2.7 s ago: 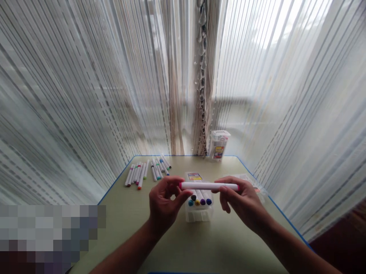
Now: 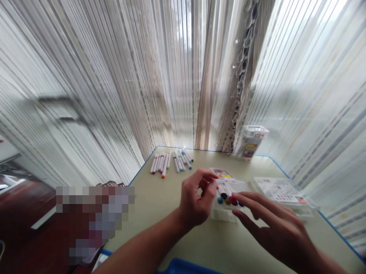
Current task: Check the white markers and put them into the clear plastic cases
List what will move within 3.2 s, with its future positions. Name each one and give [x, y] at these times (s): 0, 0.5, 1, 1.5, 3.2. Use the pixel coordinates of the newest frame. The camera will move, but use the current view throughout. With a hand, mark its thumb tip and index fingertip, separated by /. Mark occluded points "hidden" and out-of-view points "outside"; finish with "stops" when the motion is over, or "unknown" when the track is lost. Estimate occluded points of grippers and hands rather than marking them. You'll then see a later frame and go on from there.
left hand: [215, 183]/[218, 180] [214, 181]/[217, 180] [207, 175]/[209, 174] [207, 175]/[207, 173] [207, 177]/[210, 176]
right hand: [240, 211]/[234, 199] [248, 207]/[241, 198] [245, 210]/[231, 199] [244, 211]/[228, 201] [249, 187]/[245, 189]

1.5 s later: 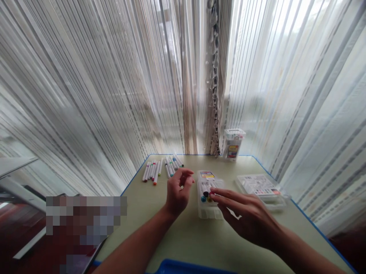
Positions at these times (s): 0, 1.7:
right hand: [224, 206]/[209, 198] [229, 184]/[227, 187]

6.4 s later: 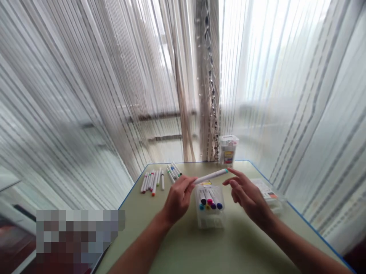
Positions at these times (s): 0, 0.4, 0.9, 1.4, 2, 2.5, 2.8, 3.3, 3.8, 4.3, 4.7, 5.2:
white marker with light blue caps: [209, 177] [214, 182] [214, 182] [214, 184] [214, 185] [216, 189] [215, 190] [215, 190] [216, 190] [214, 188] [213, 183] [214, 184]
left hand: [193, 185]/[199, 180] [193, 186]/[200, 180] [191, 185]/[196, 180] [192, 187]/[196, 182] [194, 188]/[196, 183] [193, 188]/[200, 188] [200, 192]/[200, 191] [197, 190]/[201, 189] [199, 190]/[200, 189] [196, 187]/[196, 187] [196, 185]/[194, 183] [197, 186]/[197, 184]
right hand: [231, 181]/[226, 170] [230, 184]/[226, 179] [231, 187]/[227, 179] [229, 185]/[225, 183] [228, 187]/[225, 184] [228, 189]/[227, 192] [228, 193]/[226, 190] [231, 191]/[227, 189] [230, 193]/[226, 189] [229, 190]/[226, 188] [228, 185]/[226, 184] [230, 187]/[225, 182]

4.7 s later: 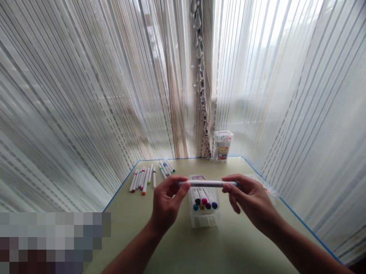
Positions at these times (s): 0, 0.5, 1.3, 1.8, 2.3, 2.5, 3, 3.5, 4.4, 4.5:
white marker with light blue caps: [208, 183] [209, 185] [208, 189] [203, 187] [195, 170] [194, 171] [195, 173] [196, 177] [195, 176] [193, 178]
left hand: [189, 186]/[188, 183] [191, 188]/[191, 185] [194, 191]/[195, 188] [189, 187]/[189, 185] [177, 176]/[181, 171] [179, 178]/[182, 172] [180, 178]/[182, 173] [184, 181]/[183, 179] [172, 177]/[181, 175] [172, 178]/[181, 176]
right hand: [224, 186]/[221, 183] [225, 187]/[220, 181] [222, 194]/[218, 187] [218, 189]/[214, 185] [204, 168]/[203, 164] [213, 167]/[207, 163] [213, 173]/[210, 169] [208, 181]/[209, 176] [216, 172]/[207, 170] [213, 173]/[207, 171]

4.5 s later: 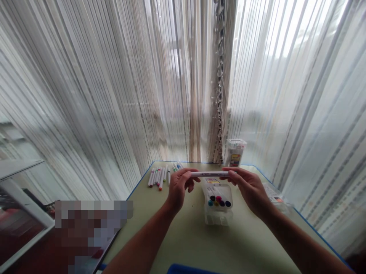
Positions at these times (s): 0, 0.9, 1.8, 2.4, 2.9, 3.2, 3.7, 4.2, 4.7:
left hand: [191, 172]/[198, 172] [196, 173]/[198, 173] [200, 175]/[199, 173] [200, 174]/[199, 174] [192, 168]/[197, 170] [200, 174]/[198, 172] [195, 170]/[198, 169] [203, 176]/[200, 175] [195, 170]/[197, 171]

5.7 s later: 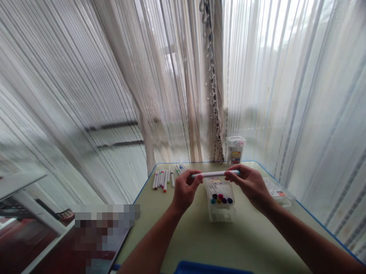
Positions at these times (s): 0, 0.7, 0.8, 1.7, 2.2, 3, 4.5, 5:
white marker with light blue caps: [214, 174] [212, 171] [212, 174] [210, 169] [212, 172] [211, 169] stops
left hand: [201, 176]/[200, 173] [202, 175]/[198, 173] [202, 176]/[198, 175] [198, 173]/[198, 169] [200, 174]/[200, 173] [194, 169]/[193, 169] [190, 172]/[192, 167] [191, 172]/[192, 168]
right hand: [224, 173]/[225, 173] [222, 176]/[224, 172] [221, 176]/[225, 173] [230, 164]/[224, 167] [224, 172]/[225, 172] [229, 167]/[228, 167] stops

